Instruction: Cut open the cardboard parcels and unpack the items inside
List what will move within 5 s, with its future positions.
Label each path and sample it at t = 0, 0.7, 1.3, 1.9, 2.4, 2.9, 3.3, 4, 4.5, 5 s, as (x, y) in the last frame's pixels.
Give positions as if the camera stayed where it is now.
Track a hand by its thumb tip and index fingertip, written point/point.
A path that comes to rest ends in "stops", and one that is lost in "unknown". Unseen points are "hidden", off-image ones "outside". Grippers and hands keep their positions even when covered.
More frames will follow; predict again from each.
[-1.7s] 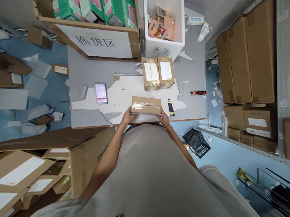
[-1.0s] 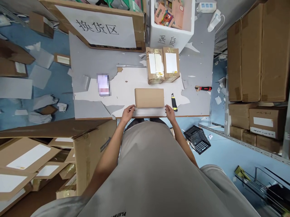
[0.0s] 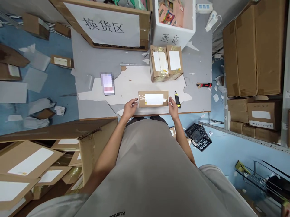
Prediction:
small taped cardboard parcel: (153, 99) (153, 99) (156, 98) (156, 97) (159, 97) (166, 97) (155, 98) (142, 101) (152, 100) (156, 103)
left hand: (137, 103)/(138, 99) (142, 107)/(140, 99) (146, 103)/(143, 103) (144, 103)/(141, 102) (147, 99)/(145, 96) (170, 103)/(170, 95) (143, 99)/(140, 100) (126, 104)/(126, 104) (139, 101)/(135, 103) (146, 108)/(140, 109)
right hand: (168, 100)/(168, 96) (162, 104)/(164, 98) (167, 102)/(165, 99) (168, 101)/(167, 97) (170, 97)/(168, 98) (179, 96)/(176, 98) (167, 97)/(167, 98) unknown

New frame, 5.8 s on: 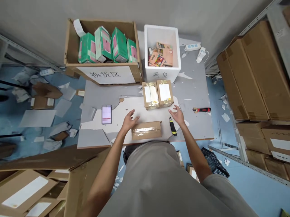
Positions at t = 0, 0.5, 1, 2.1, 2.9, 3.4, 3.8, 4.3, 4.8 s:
small taped cardboard parcel: (146, 130) (146, 130) (146, 130) (153, 129) (152, 128) (153, 127) (153, 128) (155, 128) (151, 129)
yellow and black utility knife: (173, 127) (173, 127) (173, 127) (170, 122) (149, 130) (146, 129) (165, 125) (175, 123) (171, 127)
pair of labelled cardboard parcels: (158, 94) (159, 94) (168, 91) stops
left hand: (140, 116)/(136, 110) (151, 105)/(149, 100) (153, 107)/(150, 102) (146, 134)/(144, 125) (144, 133)/(144, 126) (144, 133)/(143, 126) (144, 133)/(143, 126) (146, 132)/(145, 126) (140, 133)/(138, 127)
right hand: (168, 110)/(172, 106) (169, 100)/(170, 99) (171, 113)/(180, 109) (167, 125)/(167, 122) (149, 132)/(148, 129) (147, 130)/(147, 129) (163, 126)/(165, 125) (176, 125)/(174, 124) (169, 127)/(168, 127)

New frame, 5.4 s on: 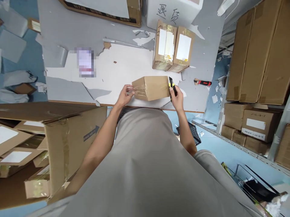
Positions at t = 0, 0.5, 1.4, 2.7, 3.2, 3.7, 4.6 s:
small taped cardboard parcel: (151, 88) (152, 80) (152, 88) (152, 89) (148, 90) stops
yellow and black utility knife: (173, 86) (165, 85) (148, 99) (168, 90) (164, 92) (163, 92) (165, 100)
left hand: (136, 93)/(132, 87) (137, 72)/(139, 66) (143, 86)/(140, 85) (143, 85)/(140, 85) (147, 87)/(142, 80) stops
right hand: (170, 87)/(167, 87) (165, 87)/(162, 83) (145, 100)/(145, 95) (164, 90)/(164, 86) (162, 93)/(162, 90) (162, 92)/(161, 90) (166, 102)/(165, 102)

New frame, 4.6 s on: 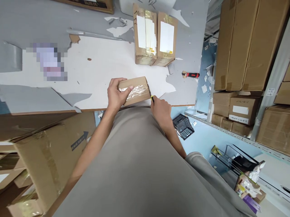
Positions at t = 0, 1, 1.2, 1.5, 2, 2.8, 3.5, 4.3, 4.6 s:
small taped cardboard parcel: (135, 91) (127, 91) (137, 90) stops
yellow and black utility knife: (152, 99) (151, 90) (156, 89) (157, 88) (128, 93) (125, 92) (125, 92) (125, 90) (138, 89)
left hand: (133, 86)/(125, 81) (106, 92)/(101, 87) (119, 89)/(120, 89) (120, 92)/(119, 86) (123, 95)/(121, 90) (123, 95)/(120, 88) stops
right hand: (154, 102)/(153, 101) (149, 87)/(147, 87) (156, 89)/(153, 87) (156, 89)/(154, 83) (131, 95)/(129, 92) (129, 91)/(125, 90) (132, 93)/(127, 90) (126, 91)/(124, 90) (140, 88)/(139, 91)

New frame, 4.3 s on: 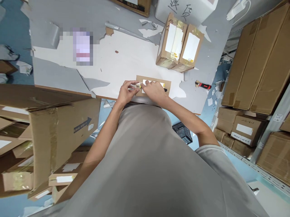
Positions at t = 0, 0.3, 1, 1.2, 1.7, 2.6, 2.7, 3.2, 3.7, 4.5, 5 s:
small taped cardboard parcel: (154, 87) (153, 87) (156, 89) (146, 88) (142, 85) (157, 88) (156, 88) (159, 88) (159, 87) (158, 88) (147, 86)
yellow and black utility knife: (144, 86) (155, 88) (175, 95) (165, 96) (169, 95) (173, 85) (171, 85) (165, 90) (149, 94) (179, 89) (166, 91)
left hand: (139, 89)/(138, 82) (139, 88)/(138, 82) (141, 88)/(141, 83) (135, 82)/(132, 78) (133, 78)/(126, 75) (145, 90)/(142, 91) (144, 87)/(141, 87) (147, 83)/(145, 80) (147, 83)/(145, 81) (148, 82)/(144, 82) (142, 81)/(135, 76)
right hand: (145, 87)/(143, 86) (158, 87)/(155, 90) (177, 97)/(172, 94) (168, 98)/(162, 94) (170, 97)/(165, 95) (172, 84)/(169, 81) (169, 85)/(168, 81) (164, 91)/(161, 87) (150, 97)/(149, 95) (175, 88)/(175, 88) (164, 92)/(162, 90)

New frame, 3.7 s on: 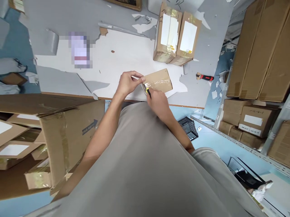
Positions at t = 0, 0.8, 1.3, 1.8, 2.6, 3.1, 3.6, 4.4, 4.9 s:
small taped cardboard parcel: (157, 83) (157, 83) (146, 82) (146, 82) (150, 88) (148, 87) (135, 84) (140, 83) (141, 83)
yellow and black utility knife: (148, 90) (182, 83) (173, 84) (173, 77) (177, 89) (181, 97) (172, 87) stops
left hand: (145, 79)/(143, 78) (145, 78)/(142, 79) (139, 78)/(132, 73) (139, 78)/(133, 74) (145, 81)/(139, 75) (141, 78)/(134, 73) (117, 76)/(114, 78) (121, 80)/(121, 82) (128, 82)/(128, 91)
right hand: (149, 93)/(148, 92) (174, 82)/(175, 82) (163, 87)/(161, 85) (163, 84)/(160, 84) (167, 99)/(164, 97) (168, 102)/(167, 101) (168, 90)/(172, 85) (157, 84)/(157, 85) (156, 80)/(154, 90)

